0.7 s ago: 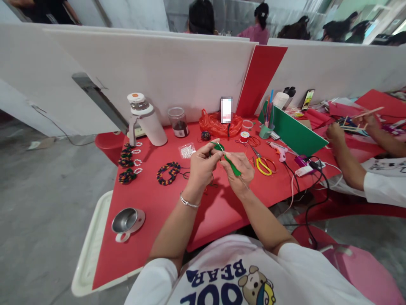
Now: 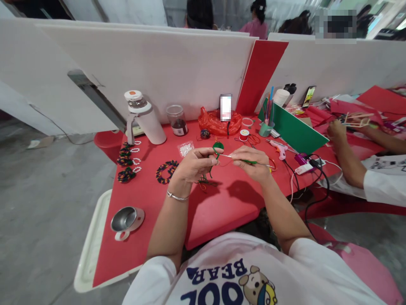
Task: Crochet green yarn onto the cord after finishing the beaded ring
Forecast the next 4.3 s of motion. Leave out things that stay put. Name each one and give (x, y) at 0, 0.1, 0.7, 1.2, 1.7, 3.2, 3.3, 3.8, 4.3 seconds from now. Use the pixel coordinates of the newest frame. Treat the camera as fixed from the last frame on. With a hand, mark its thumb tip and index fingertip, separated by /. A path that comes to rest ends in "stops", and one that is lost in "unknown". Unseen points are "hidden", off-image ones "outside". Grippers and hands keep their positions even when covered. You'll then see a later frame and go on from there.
left hand: (220, 162)/(224, 152) (220, 162)/(223, 152) (218, 147)/(216, 149) (224, 153)/(221, 146) (220, 149)/(218, 146) stops
right hand: (232, 163)/(230, 159) (232, 162)/(231, 159) (229, 159)/(228, 155) (231, 156)/(229, 152) (237, 151)/(233, 149) (236, 154)/(233, 152) stops

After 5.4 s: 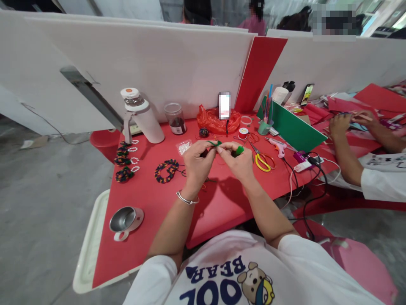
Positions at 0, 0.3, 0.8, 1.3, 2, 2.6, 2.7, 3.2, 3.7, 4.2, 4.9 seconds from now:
left hand: (213, 147)/(219, 146) (215, 148)/(220, 151) (213, 148)/(219, 145) (214, 149)/(220, 150) (218, 146)/(215, 144) (214, 145)/(210, 142) (214, 145)/(210, 142) (214, 144)/(210, 144) (214, 145)/(210, 142) (214, 144)/(209, 143) (224, 149)/(217, 138)
right hand: (218, 148)/(217, 150) (219, 148)/(217, 150) (219, 148)/(218, 150) (219, 149)/(217, 151) (236, 142)/(225, 146) (236, 151)/(228, 148) (234, 151)/(227, 147) (233, 152)/(226, 147) (232, 153)/(225, 148) (232, 152)/(225, 147) (229, 153)/(225, 147)

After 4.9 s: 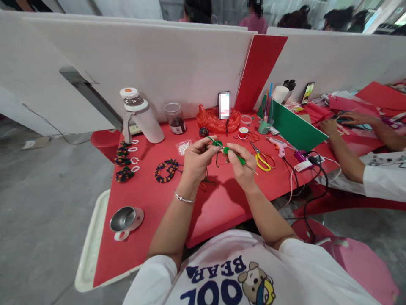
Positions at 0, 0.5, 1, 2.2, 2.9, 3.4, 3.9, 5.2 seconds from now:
green-handled crochet hook: (235, 156) (238, 156) (238, 158) (236, 150) (236, 150) (238, 150) stops
left hand: (223, 148)/(217, 137) (225, 152)/(221, 140) (222, 152)/(219, 138) (220, 144)/(217, 146) stops
right hand: (229, 153)/(224, 146) (230, 152)/(226, 150) (227, 154)/(224, 152) (225, 154)/(224, 145) (220, 156)/(220, 151) stops

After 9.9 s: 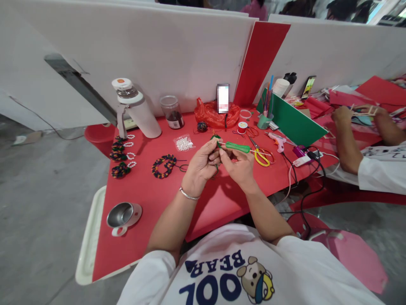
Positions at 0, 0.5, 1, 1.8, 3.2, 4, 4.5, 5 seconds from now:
green-handled crochet hook: (238, 147) (239, 148) (239, 149) (247, 155) (246, 159) (252, 160) (253, 160) (237, 161)
green yarn crochet piece on cord: (219, 145) (219, 145) (220, 145) (226, 149) (221, 155) (220, 156) (221, 157) (224, 150)
left hand: (222, 137)/(219, 142) (223, 139)/(220, 143) (224, 139)/(220, 143) (227, 141)/(223, 144) (227, 150)/(227, 142) (224, 156)/(226, 149) (226, 157)/(228, 148) (227, 148)/(224, 135)
right hand: (222, 150)/(219, 149) (220, 148)/(217, 148) (220, 147)/(217, 146) (233, 145)/(229, 145) (234, 157)/(228, 152) (238, 162)/(231, 158) (240, 159)/(232, 158) (229, 156)/(224, 149)

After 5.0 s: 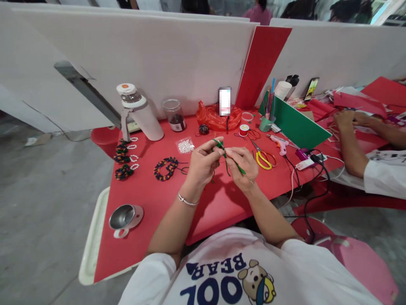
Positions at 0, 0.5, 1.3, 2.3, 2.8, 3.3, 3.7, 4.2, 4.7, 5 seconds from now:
green-handled crochet hook: (237, 165) (249, 162) (239, 163) (255, 161) (241, 159) (243, 160) (249, 164) (256, 161) (242, 161) (242, 155)
green yarn crochet piece on cord: (224, 153) (220, 159) (223, 151) (220, 162) (223, 154) (223, 157) (219, 160) (216, 162) (225, 156) (225, 152)
left hand: (227, 152)/(224, 139) (222, 160)/(227, 150) (227, 152)/(224, 137) (220, 164)/(227, 155) (228, 158)/(228, 141) (224, 160)/(230, 144) (217, 164)/(227, 153) (216, 165)/(222, 159) (230, 158)/(229, 145) (228, 152)/(225, 142)
right hand: (229, 160)/(224, 153) (236, 166)/(231, 159) (229, 158)/(226, 150) (242, 167)/(237, 161) (235, 156)/(228, 152) (231, 161)/(227, 153) (236, 169)/(230, 161) (244, 165)/(238, 162) (233, 160)/(226, 155) (237, 153)/(231, 150)

